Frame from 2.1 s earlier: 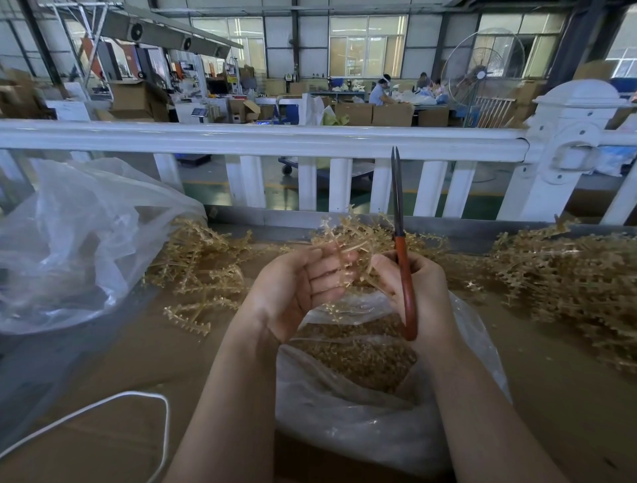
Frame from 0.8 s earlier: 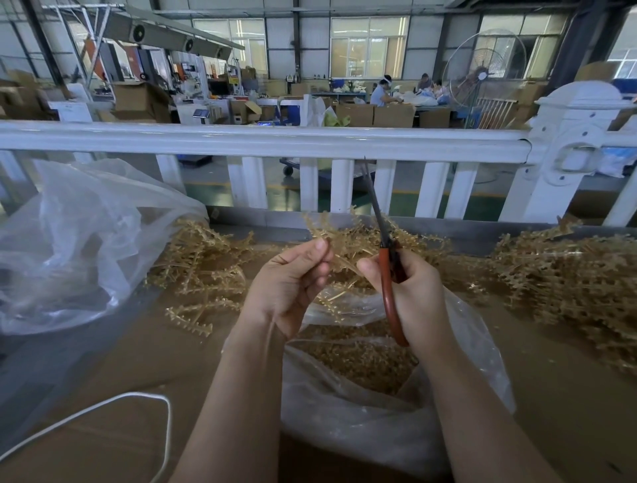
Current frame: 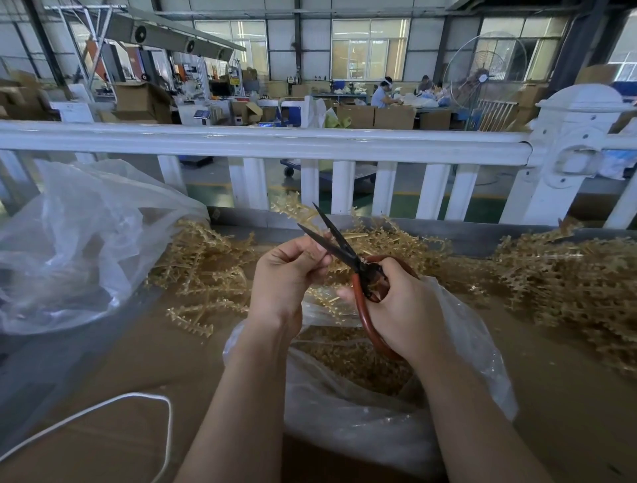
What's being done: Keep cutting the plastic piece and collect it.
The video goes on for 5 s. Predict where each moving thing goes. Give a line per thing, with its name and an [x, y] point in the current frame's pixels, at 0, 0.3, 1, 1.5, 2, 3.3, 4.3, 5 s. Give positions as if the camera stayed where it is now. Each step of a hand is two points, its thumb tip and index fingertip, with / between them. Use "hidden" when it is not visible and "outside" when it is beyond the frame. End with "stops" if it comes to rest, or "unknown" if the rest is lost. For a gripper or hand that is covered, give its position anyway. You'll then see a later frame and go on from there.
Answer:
red-handled scissors: [364, 271] [364, 270] [364, 273] [363, 272] [363, 272] [367, 271] [382, 252] [365, 267]
gold plastic sprig: [320, 235] [319, 233] [319, 233] [318, 234] [319, 235] [327, 235] [350, 253] [327, 236]
left hand: [324, 247]/[335, 246] [325, 248]/[333, 245] [324, 247]/[331, 244] [320, 250]/[329, 246] [321, 249]/[328, 243] [328, 250]/[333, 242] [357, 265]/[356, 265] [321, 245]/[329, 252]
right hand: [339, 291]/[365, 280] [338, 290]/[371, 286] [338, 290]/[363, 284] [338, 289]/[361, 280] [338, 289]/[362, 284] [340, 289]/[370, 294] [357, 271]/[362, 273] [333, 293]/[364, 281]

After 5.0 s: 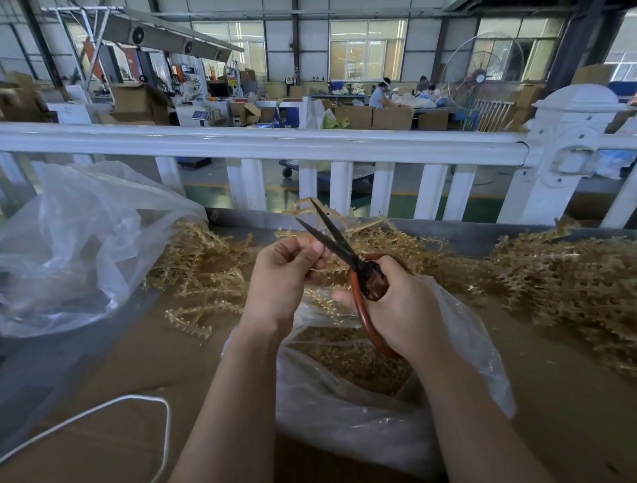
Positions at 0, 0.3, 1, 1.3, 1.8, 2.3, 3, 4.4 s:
gold plastic sprig: [324, 237] [321, 236] [316, 237] [315, 237] [316, 242] [318, 241] [343, 259] [324, 261]
left hand: [318, 247]/[327, 253] [311, 245]/[325, 249] [309, 245]/[319, 250] [310, 245]/[317, 252] [311, 252]/[320, 260] [312, 251]/[312, 259] [348, 274]/[351, 276] [321, 258]/[324, 261]
right hand: [331, 294]/[362, 282] [329, 295]/[361, 278] [331, 295]/[359, 287] [331, 297]/[360, 287] [334, 294]/[359, 278] [334, 296]/[362, 288] [343, 278]/[350, 277] [335, 291]/[362, 281]

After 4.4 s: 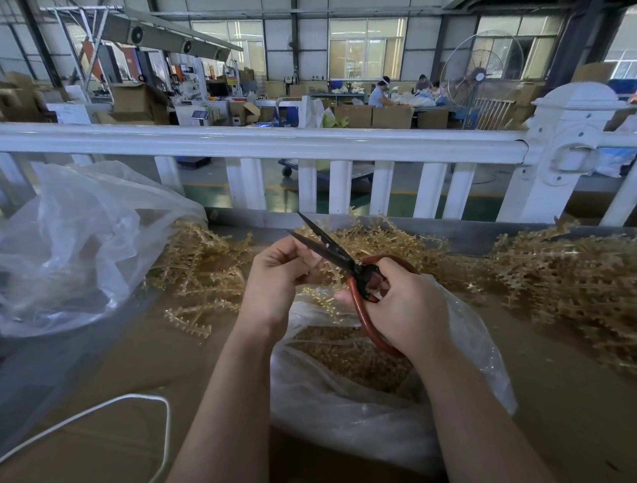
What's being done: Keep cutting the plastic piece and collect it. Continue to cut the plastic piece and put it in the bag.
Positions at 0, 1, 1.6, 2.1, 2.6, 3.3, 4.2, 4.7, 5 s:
red-handled scissors: [359, 273] [360, 274] [363, 273] [364, 272] [365, 271] [361, 274] [363, 274] [367, 271] [374, 265]
gold plastic sprig: [323, 259] [326, 259] [324, 255] [326, 256] [331, 268] [323, 270] [327, 270] [318, 259] [272, 232]
left hand: [320, 256]/[324, 259] [320, 259]/[326, 260] [315, 249]/[322, 252] [318, 248]/[322, 256] [322, 252]/[329, 256] [312, 252]/[317, 256] [321, 251]/[323, 257] [306, 242]/[311, 242] [241, 227]/[243, 222]
right hand: [335, 290]/[362, 280] [335, 291]/[362, 282] [336, 290]/[363, 285] [336, 292]/[362, 284] [344, 284]/[365, 281] [343, 285]/[361, 276] [346, 282]/[358, 282] [350, 280]/[364, 282] [359, 273]/[373, 277]

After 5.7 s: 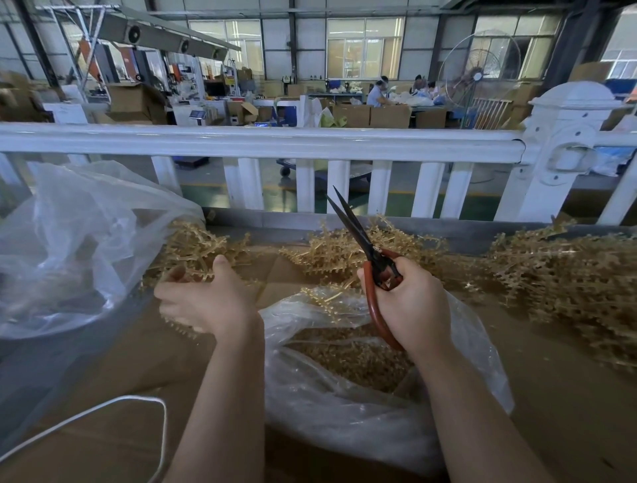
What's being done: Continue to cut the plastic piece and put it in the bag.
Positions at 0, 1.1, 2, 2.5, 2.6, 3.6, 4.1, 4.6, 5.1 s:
red-handled scissors: [376, 261] [388, 253] [422, 238] [423, 238] [423, 237] [428, 238] [420, 240] [417, 240] [406, 239]
gold plastic sprig: [325, 300] [332, 238] [352, 252] [351, 253] [349, 251] [358, 246] [353, 248] [347, 248] [340, 243]
left hand: [218, 258]/[182, 268] [326, 256]/[318, 265] [324, 264]/[322, 257] [328, 251]/[310, 238] [314, 246]/[303, 231] [354, 277]/[357, 261] [365, 270]/[363, 263] [364, 265]/[359, 258] [349, 252]/[349, 248]
right hand: [361, 266]/[373, 274] [368, 261]/[374, 278] [394, 242]/[379, 259] [390, 251]/[384, 266] [390, 251]/[384, 265] [399, 247]/[391, 251] [389, 244]/[386, 252] [388, 246]/[383, 254] [376, 248]/[372, 262]

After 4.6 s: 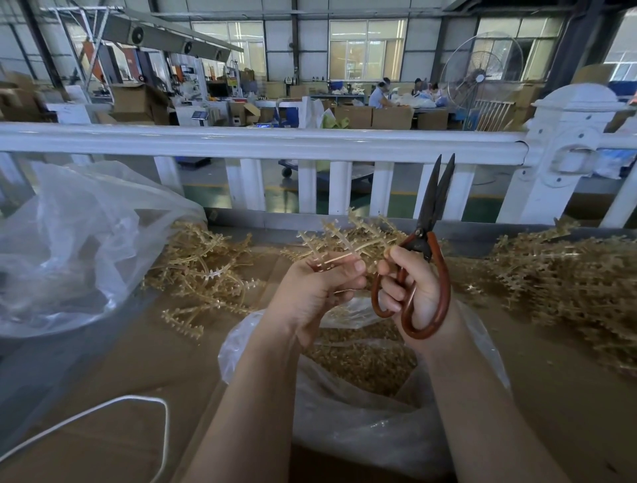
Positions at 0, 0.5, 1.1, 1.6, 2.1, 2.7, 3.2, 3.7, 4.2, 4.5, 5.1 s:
red-handled scissors: [419, 242] [408, 241] [367, 271] [363, 273] stops
gold plastic sprig: [349, 249] [342, 244] [303, 236] [304, 234] [298, 233] [297, 233] [302, 233] stops
left hand: [366, 266]/[361, 260] [351, 253]/[351, 249] [323, 253]/[320, 243] [323, 254]/[325, 243] [322, 254]/[321, 241] [317, 253]/[318, 240] [320, 253]/[324, 252] [320, 256]/[323, 253] [323, 253]/[327, 248] [320, 256]/[325, 248] [319, 257]/[323, 247]
right hand: [390, 248]/[385, 256] [378, 249]/[374, 264] [338, 290]/[363, 282] [335, 296]/[364, 284] [337, 293]/[363, 285] [338, 292]/[363, 290] [339, 290]/[373, 286] [340, 291]/[371, 286] [337, 290]/[366, 287] [335, 290]/[359, 286] [339, 288]/[366, 291]

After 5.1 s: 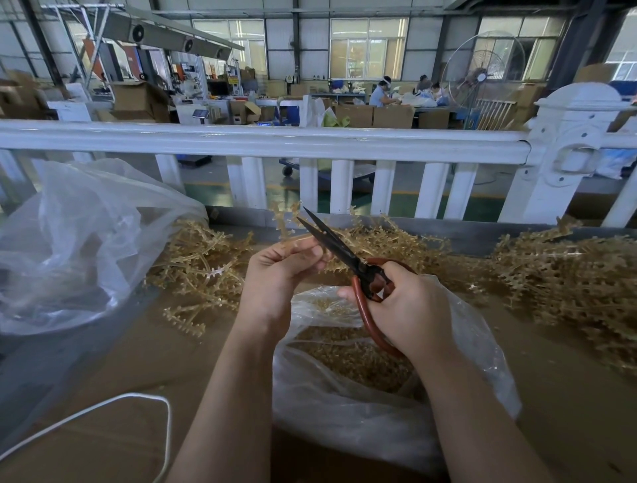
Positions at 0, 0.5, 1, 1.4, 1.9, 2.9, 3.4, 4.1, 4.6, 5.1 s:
red-handled scissors: [364, 272] [363, 270] [370, 256] [370, 255] [362, 271] [362, 272] [363, 271] stops
gold plastic sprig: [306, 234] [305, 234] [332, 253] [327, 256] [313, 256] [313, 255] [313, 254] [322, 261] [315, 261] [327, 269]
left hand: [322, 255]/[326, 245] [323, 251]/[328, 244] [348, 269]/[355, 264] [334, 253]/[337, 257] [318, 255]/[318, 254] [320, 256]/[319, 255] [322, 250]/[320, 241] [310, 245]/[321, 250] [300, 245]/[305, 241] [326, 250]/[332, 251]
right hand: [341, 286]/[369, 290] [339, 288]/[368, 289] [347, 272]/[354, 276] [347, 270]/[359, 279] [337, 294]/[361, 278] [339, 290]/[365, 287] [341, 291]/[366, 287] [340, 289]/[363, 275] [340, 289]/[369, 283] [340, 287]/[370, 281]

